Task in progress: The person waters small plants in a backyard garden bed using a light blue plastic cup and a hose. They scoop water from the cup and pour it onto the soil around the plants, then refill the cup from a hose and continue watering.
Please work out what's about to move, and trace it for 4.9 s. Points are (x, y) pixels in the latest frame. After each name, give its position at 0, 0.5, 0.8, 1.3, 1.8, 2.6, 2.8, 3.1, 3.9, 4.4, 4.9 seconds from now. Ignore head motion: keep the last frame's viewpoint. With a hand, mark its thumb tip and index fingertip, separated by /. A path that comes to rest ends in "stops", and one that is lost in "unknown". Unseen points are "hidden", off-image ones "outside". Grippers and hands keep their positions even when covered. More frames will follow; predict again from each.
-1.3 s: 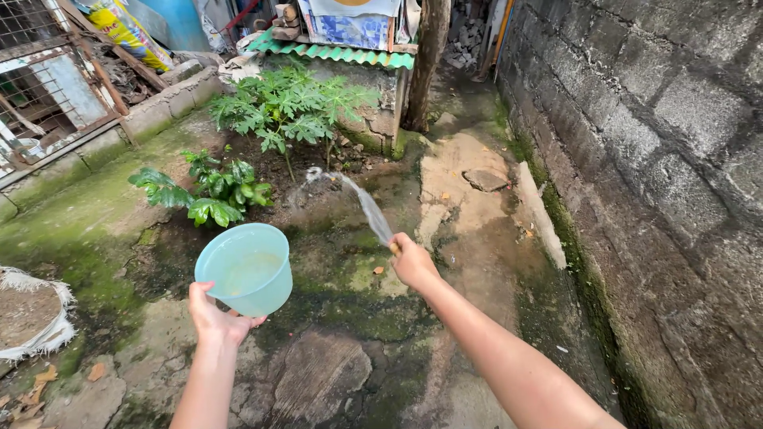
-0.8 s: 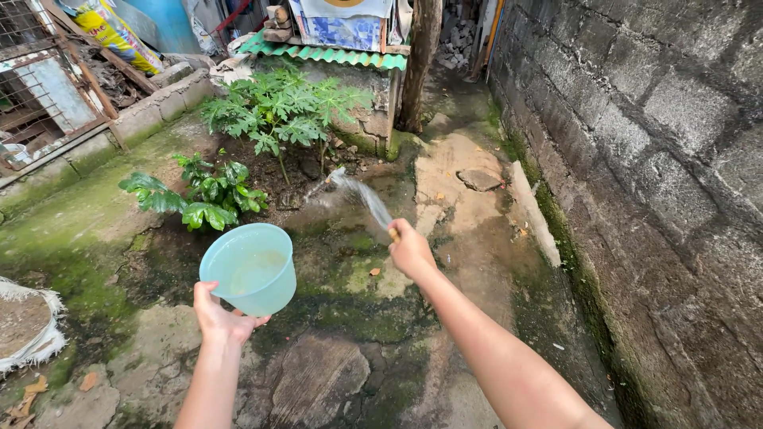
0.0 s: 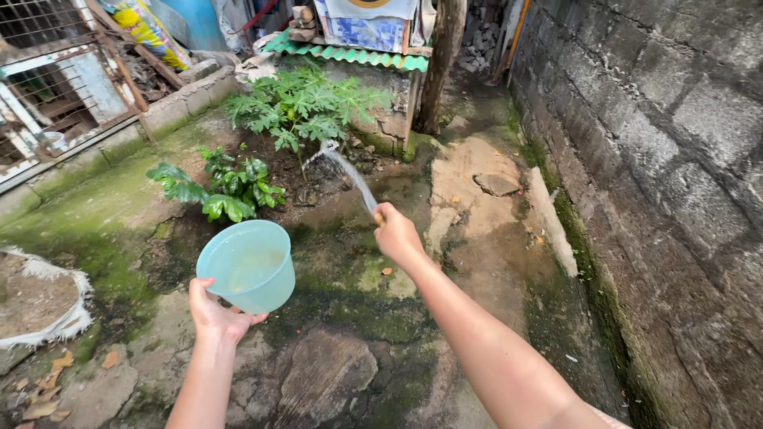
light blue plastic cup: (247, 267) (238, 268) (235, 266) (234, 271) (247, 293) (265, 289) (269, 286) (290, 280) (350, 287) (348, 287) (372, 285)
garden hose: (379, 218) (357, 217) (343, 232) (346, 232) (348, 239) (381, 224) (402, 217) (435, 244) (448, 250) (437, 249) (475, 276)
left hand: (211, 274)/(209, 274) (202, 278)/(204, 273) (202, 278)/(203, 272) (197, 284)/(198, 282) (210, 305)/(217, 300) (231, 299)/(234, 296) (235, 295)/(242, 292) (256, 286)/(264, 280) (320, 287)/(332, 283) (319, 286)/(329, 285) (341, 281)/(356, 277)
right hand: (374, 232)/(369, 216) (351, 232)/(347, 216) (341, 249)/(335, 232) (346, 247)/(336, 232) (355, 249)/(344, 239) (387, 234)/(377, 224) (404, 226)/(398, 214) (437, 258)/(431, 242) (446, 260)/(438, 242) (437, 260)/(429, 245) (480, 294)/(468, 265)

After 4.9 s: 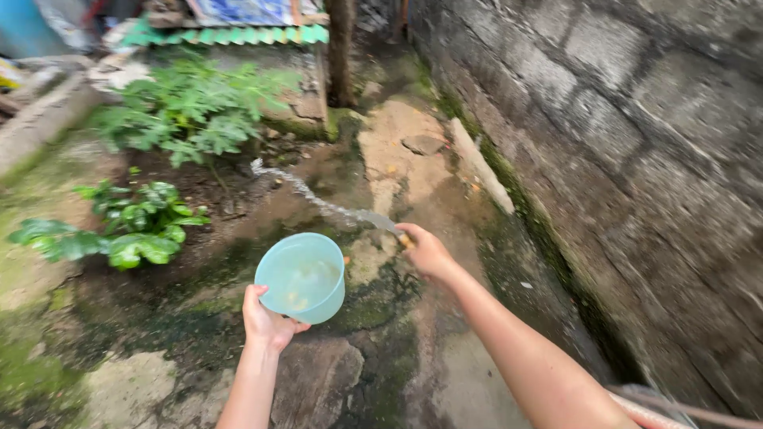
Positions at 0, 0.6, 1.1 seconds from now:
light blue plastic cup: (300, 278) (483, 275) (595, 313)
garden hose: (405, 240) (608, 376) outside
left hand: (262, 286)/(282, 273) (460, 262)/(463, 264) (578, 292)/(575, 297)
right hand: (413, 257)/(396, 229) (603, 387)/(607, 370) outside

